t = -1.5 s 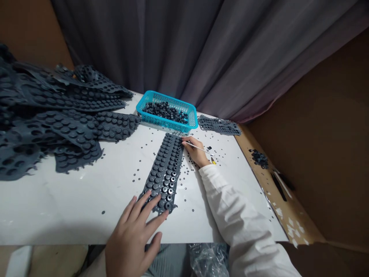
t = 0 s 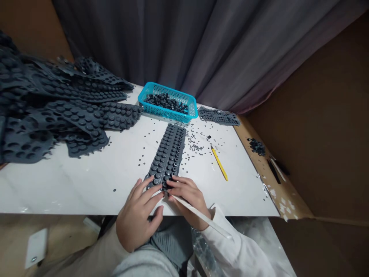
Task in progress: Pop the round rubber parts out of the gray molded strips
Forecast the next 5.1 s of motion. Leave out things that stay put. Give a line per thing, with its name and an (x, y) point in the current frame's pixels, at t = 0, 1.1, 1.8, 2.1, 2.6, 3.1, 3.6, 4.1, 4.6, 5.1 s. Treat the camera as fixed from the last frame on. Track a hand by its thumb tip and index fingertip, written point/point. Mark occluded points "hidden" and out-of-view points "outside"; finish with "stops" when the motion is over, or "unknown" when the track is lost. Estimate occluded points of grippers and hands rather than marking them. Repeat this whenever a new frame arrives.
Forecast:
thin white stick tool: (199, 215) (199, 217) (197, 217) (194, 219) (197, 219) (196, 209) (196, 198) (195, 202) (199, 192) (193, 209)
right hand: (171, 198)/(168, 193) (170, 198)/(167, 192) (169, 200)/(168, 195) (168, 198)/(167, 194) (174, 188)/(170, 183) (170, 190)/(168, 186) (175, 179)/(172, 176) (170, 183)/(169, 180) (174, 179)/(172, 176) (171, 182)/(168, 181)

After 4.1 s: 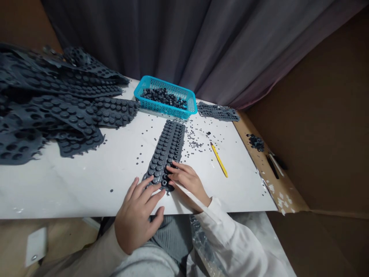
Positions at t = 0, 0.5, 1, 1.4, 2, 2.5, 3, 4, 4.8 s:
thin white stick tool: (195, 200) (199, 191) (193, 207) (195, 196) (193, 198) (195, 186) (190, 196) (198, 174) (193, 180)
right hand: (169, 182)/(168, 179) (174, 178)/(171, 174) (170, 181)/(167, 179) (177, 171)/(174, 167) (171, 175)/(169, 172) (175, 167)/(173, 164) (174, 166)/(171, 163) (176, 164)/(173, 161) (178, 157)/(174, 153)

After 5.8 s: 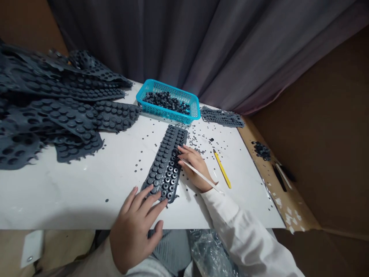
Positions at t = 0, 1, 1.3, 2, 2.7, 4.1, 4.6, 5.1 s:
thin white stick tool: (201, 175) (201, 167) (199, 169) (199, 161) (203, 158) (201, 151) (200, 152) (205, 144)
right hand: (180, 161)/(179, 158) (182, 155)/(180, 152) (178, 157)/(176, 154) (180, 152)/(178, 150) (187, 144)/(184, 141) (188, 137)/(186, 135) (183, 145)/(180, 142) (189, 136)/(186, 134)

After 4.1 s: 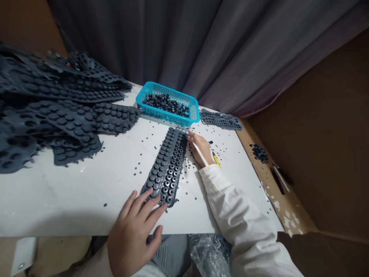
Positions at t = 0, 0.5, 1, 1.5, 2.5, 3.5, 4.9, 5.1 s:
thin white stick tool: (200, 154) (199, 155) (204, 147) (201, 150) (201, 144) (201, 143) (201, 148) (199, 150)
right hand: (187, 140)/(185, 137) (182, 148)/(179, 145) (188, 138)/(186, 136) (184, 144)/(180, 141) (186, 139)/(183, 137) (187, 138)/(185, 136) (184, 139)/(182, 137) (184, 140)/(182, 137)

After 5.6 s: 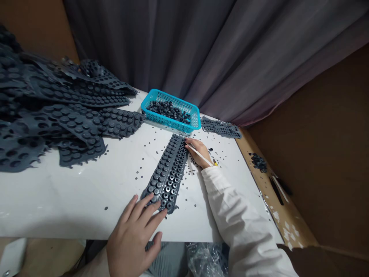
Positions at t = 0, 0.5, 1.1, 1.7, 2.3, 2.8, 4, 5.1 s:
thin white stick tool: (200, 155) (199, 152) (204, 148) (201, 151) (203, 145) (201, 150) (213, 147) (184, 237)
left hand: (161, 227)/(170, 210) (162, 228)/(169, 211) (162, 227)/(169, 210) (162, 227)/(170, 211) (161, 226)/(170, 210) (160, 226)/(170, 211) (161, 226)/(170, 210) (156, 228)/(162, 220)
right hand: (186, 146)/(184, 142) (188, 141)/(187, 137) (189, 143)/(187, 141) (188, 140)/(185, 136) (188, 139)/(186, 137) (187, 144)/(185, 141) (201, 139)/(200, 139) (160, 216)/(153, 207)

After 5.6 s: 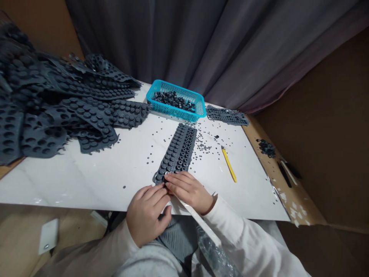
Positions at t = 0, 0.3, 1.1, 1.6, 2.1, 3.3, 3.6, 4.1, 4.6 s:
thin white stick tool: (197, 218) (200, 214) (199, 206) (197, 211) (198, 212) (198, 207) (199, 190) (201, 193) (198, 185)
right hand: (171, 193)/(164, 187) (172, 192)/(166, 185) (174, 187)/(170, 180) (171, 195)/(166, 187) (171, 194)/(166, 187) (172, 185)/(167, 180) (178, 173)/(173, 167) (174, 179)/(170, 174) (179, 168)/(173, 163)

